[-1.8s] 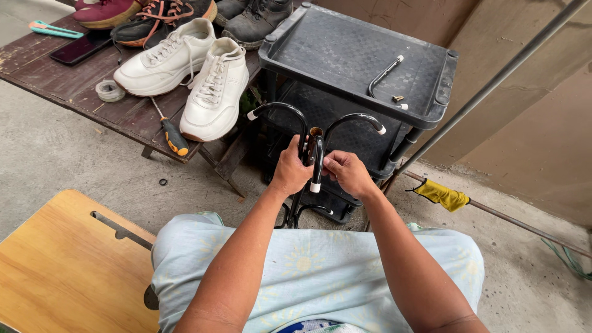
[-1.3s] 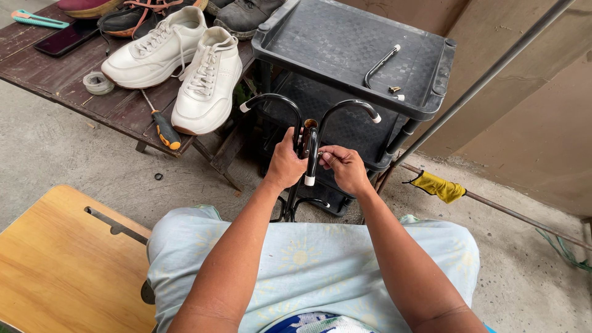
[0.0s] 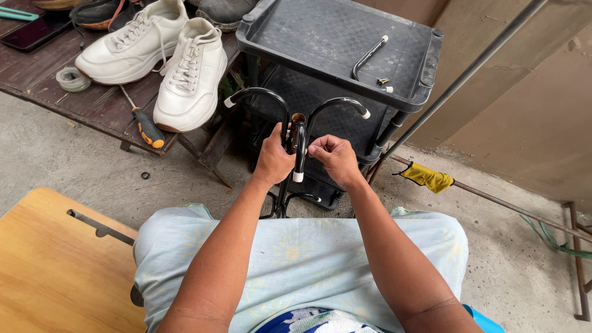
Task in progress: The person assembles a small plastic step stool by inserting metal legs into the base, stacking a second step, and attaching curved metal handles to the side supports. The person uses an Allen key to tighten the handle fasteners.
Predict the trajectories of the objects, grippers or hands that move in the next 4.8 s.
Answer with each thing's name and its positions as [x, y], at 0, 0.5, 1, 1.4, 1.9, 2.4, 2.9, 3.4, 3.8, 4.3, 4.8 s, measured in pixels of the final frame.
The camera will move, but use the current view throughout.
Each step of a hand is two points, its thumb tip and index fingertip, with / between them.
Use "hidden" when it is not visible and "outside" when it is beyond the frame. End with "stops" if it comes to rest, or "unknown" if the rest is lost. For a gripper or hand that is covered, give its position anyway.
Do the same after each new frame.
black curved hook with white tips: [331, 102] [338, 101] [333, 110] [375, 24] [334, 57] stops
black curved hook with white tips: [301, 135] [307, 135] [300, 136] [304, 135] [308, 134] [329, 109] [324, 101] stops
silver Allen key: hidden hidden hidden hidden hidden hidden [305, 134] [308, 150] [309, 142] [312, 136] [315, 130]
small metal bolt: [308, 150] [345, 117] [384, 82] stops
left hand: [308, 148]/[295, 134] [310, 148]/[299, 135] [307, 150]/[294, 135] [304, 148]/[293, 136] [306, 147]/[297, 132] [321, 149]/[298, 118] [308, 143]/[285, 115] [309, 131]/[294, 130] [309, 128]/[297, 126] [311, 132]/[298, 129] [308, 138]/[294, 123]
right hand: [311, 147]/[312, 149] [399, 77]/[409, 78] [341, 106]/[345, 107] [376, 42]/[387, 37] [345, 42]/[351, 37] [329, 130]/[326, 131] [308, 133]/[303, 135] [306, 135]/[304, 135] [303, 155]/[305, 136] [306, 147]/[312, 152] [323, 121]/[319, 121]

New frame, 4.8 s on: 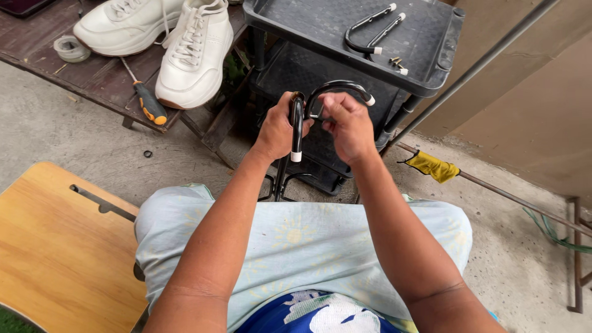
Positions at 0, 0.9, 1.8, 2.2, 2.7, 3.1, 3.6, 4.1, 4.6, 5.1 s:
silver Allen key: [320, 113] [315, 116] [316, 123] [319, 107] [315, 117] [319, 136] [318, 119] hidden hidden hidden
small metal bolt: hidden hidden hidden [307, 118] [307, 118] [308, 118] [309, 119] [308, 118] [307, 116] [385, 91]
right hand: [329, 103]/[325, 104] [330, 115]/[322, 116] [315, 128]/[320, 122] [324, 104]/[316, 104] [310, 121]/[322, 125] [315, 116]/[317, 120] [316, 121]/[317, 113] [325, 118]/[319, 125] [309, 117]/[311, 115] [389, 95]/[390, 97]

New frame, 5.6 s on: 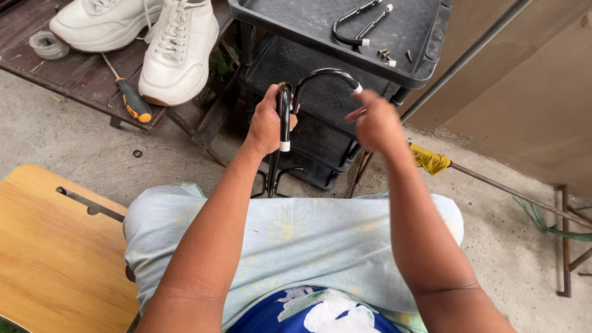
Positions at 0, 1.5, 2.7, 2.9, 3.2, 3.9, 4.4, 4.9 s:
left hand: [295, 115]/[291, 102] [307, 105]/[288, 97] [308, 111]/[290, 104] [308, 112]/[291, 100] [308, 116]/[293, 102] [298, 125]/[288, 99] stops
right hand: [366, 115]/[357, 91] [297, 133]/[300, 123] [302, 109]/[305, 95] [309, 100]/[308, 95] [317, 114]/[321, 118] [295, 143]/[296, 145] [316, 104]/[316, 101] [296, 139]/[297, 141]

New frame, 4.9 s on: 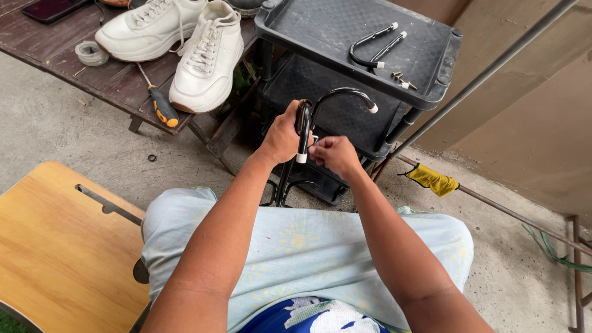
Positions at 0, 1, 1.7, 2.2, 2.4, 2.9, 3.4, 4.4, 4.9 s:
silver Allen key: [316, 140] [318, 143] [322, 141] [322, 127] [327, 140] [322, 135] hidden hidden hidden
right hand: [311, 148]/[311, 150] [317, 157]/[321, 153] [328, 129]/[327, 138] [322, 125]/[318, 124] [333, 132]/[326, 133] [319, 137]/[320, 133] [331, 128]/[336, 124] [316, 135]/[315, 141] [316, 135]/[316, 136]

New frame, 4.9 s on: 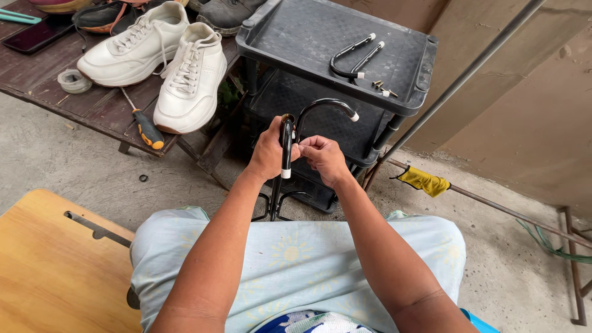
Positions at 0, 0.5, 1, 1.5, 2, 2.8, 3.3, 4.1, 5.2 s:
black curved hook with white tips: [321, 102] [321, 101] [320, 104] [378, 40] [357, 74] stops
silver Allen key: hidden hidden hidden hidden hidden [322, 144] [318, 135] [305, 125] [301, 129]
small metal bolt: [301, 146] [365, 128] [369, 75] [369, 75] hidden hidden hidden hidden hidden
left hand: [298, 147]/[289, 131] [296, 146]/[288, 131] [296, 146]/[288, 132] [296, 140]/[289, 128] [292, 142]/[281, 118] [296, 123]/[278, 122] [296, 146]/[281, 130] [298, 146]/[284, 125] [296, 145]/[286, 124]
right hand: [300, 146]/[300, 148] [367, 127]/[370, 129] [350, 93]/[341, 102] [392, 65]/[400, 65] [377, 62]/[384, 55] [322, 142]/[315, 137] [318, 127]/[314, 131] [301, 131]/[303, 128] [304, 129]/[299, 130]

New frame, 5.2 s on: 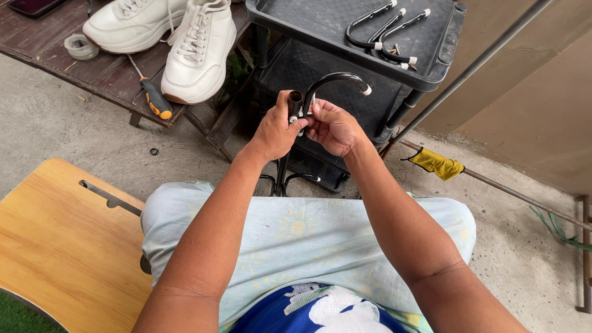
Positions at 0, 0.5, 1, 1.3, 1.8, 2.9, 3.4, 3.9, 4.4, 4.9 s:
silver Allen key: [313, 104] [323, 97] [318, 101] [317, 105] [310, 115] [315, 102] [311, 113] [314, 119] [318, 104] [314, 104]
right hand: [315, 104]/[311, 104] [317, 106]/[319, 109] [309, 111]/[320, 110] [306, 117]/[320, 114] [318, 120]/[314, 122] [326, 88]/[316, 88] [308, 117]/[314, 114] [314, 123]/[319, 106] [327, 91]/[323, 86] [316, 101]/[312, 98]

